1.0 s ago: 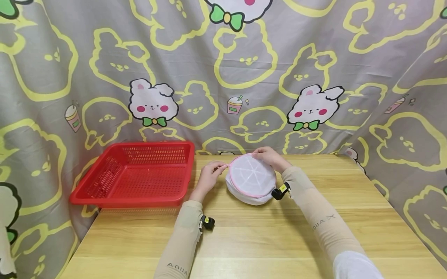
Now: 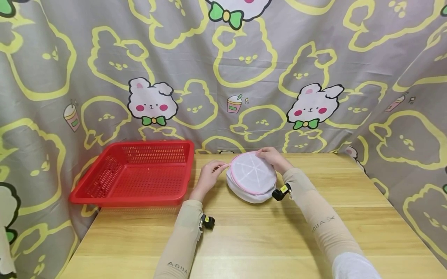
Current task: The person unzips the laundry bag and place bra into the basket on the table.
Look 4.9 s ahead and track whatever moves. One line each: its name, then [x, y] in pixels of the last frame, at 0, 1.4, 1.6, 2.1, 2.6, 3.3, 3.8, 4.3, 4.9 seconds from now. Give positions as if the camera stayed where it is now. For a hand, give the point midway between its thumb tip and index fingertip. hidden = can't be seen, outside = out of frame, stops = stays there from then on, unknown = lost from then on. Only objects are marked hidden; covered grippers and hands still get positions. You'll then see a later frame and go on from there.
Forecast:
right hand: [256, 156] [262, 156] [263, 156] [265, 156] [266, 156] [267, 157] [268, 160] [271, 160] [266, 151]

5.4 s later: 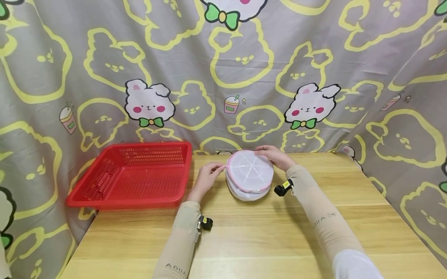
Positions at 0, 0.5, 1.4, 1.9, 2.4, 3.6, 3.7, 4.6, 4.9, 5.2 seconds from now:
right hand: [255, 152] [255, 155] [258, 158] [259, 159] [261, 160] [263, 161] [264, 161] [267, 158] stops

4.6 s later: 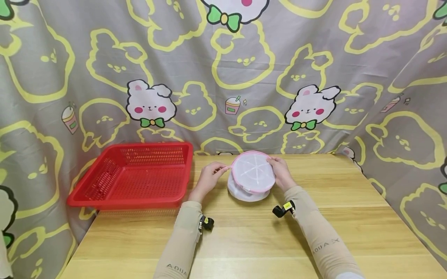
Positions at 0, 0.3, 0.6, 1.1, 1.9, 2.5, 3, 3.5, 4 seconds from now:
right hand: [268, 159] [269, 159] [269, 159] [270, 159] [273, 158] [272, 162] [273, 166] [274, 160] [269, 149]

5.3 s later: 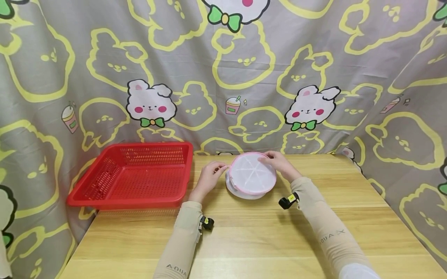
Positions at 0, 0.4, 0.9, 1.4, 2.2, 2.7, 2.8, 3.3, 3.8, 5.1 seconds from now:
right hand: [260, 159] [262, 162] [265, 160] [267, 160] [269, 161] [270, 161] [270, 162] [272, 162] stops

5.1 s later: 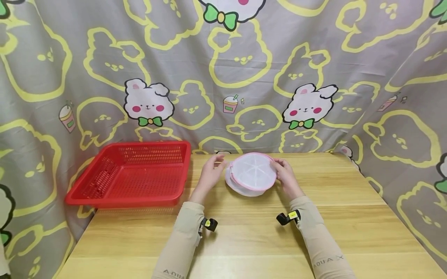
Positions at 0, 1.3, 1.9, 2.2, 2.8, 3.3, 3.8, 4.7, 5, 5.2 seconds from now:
round white mesh laundry bag with pink zipper: [252, 174] [252, 174] [251, 177] [251, 177] [252, 176] [252, 176] [247, 177] [243, 177] stops
left hand: [226, 159] [233, 172] [229, 170] [228, 167] [228, 173] [232, 175] [227, 170] [225, 169] stops
right hand: [272, 161] [271, 166] [272, 172] [272, 174] [278, 161] [272, 163] [270, 170] [267, 181] stops

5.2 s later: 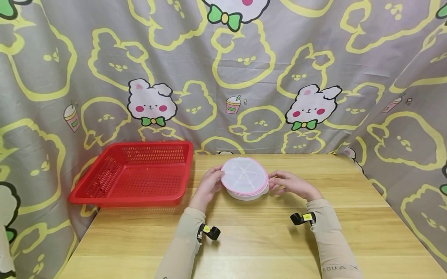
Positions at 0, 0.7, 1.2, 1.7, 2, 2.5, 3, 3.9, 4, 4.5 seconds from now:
right hand: [270, 180] [268, 170] [264, 174] [264, 174] unknown

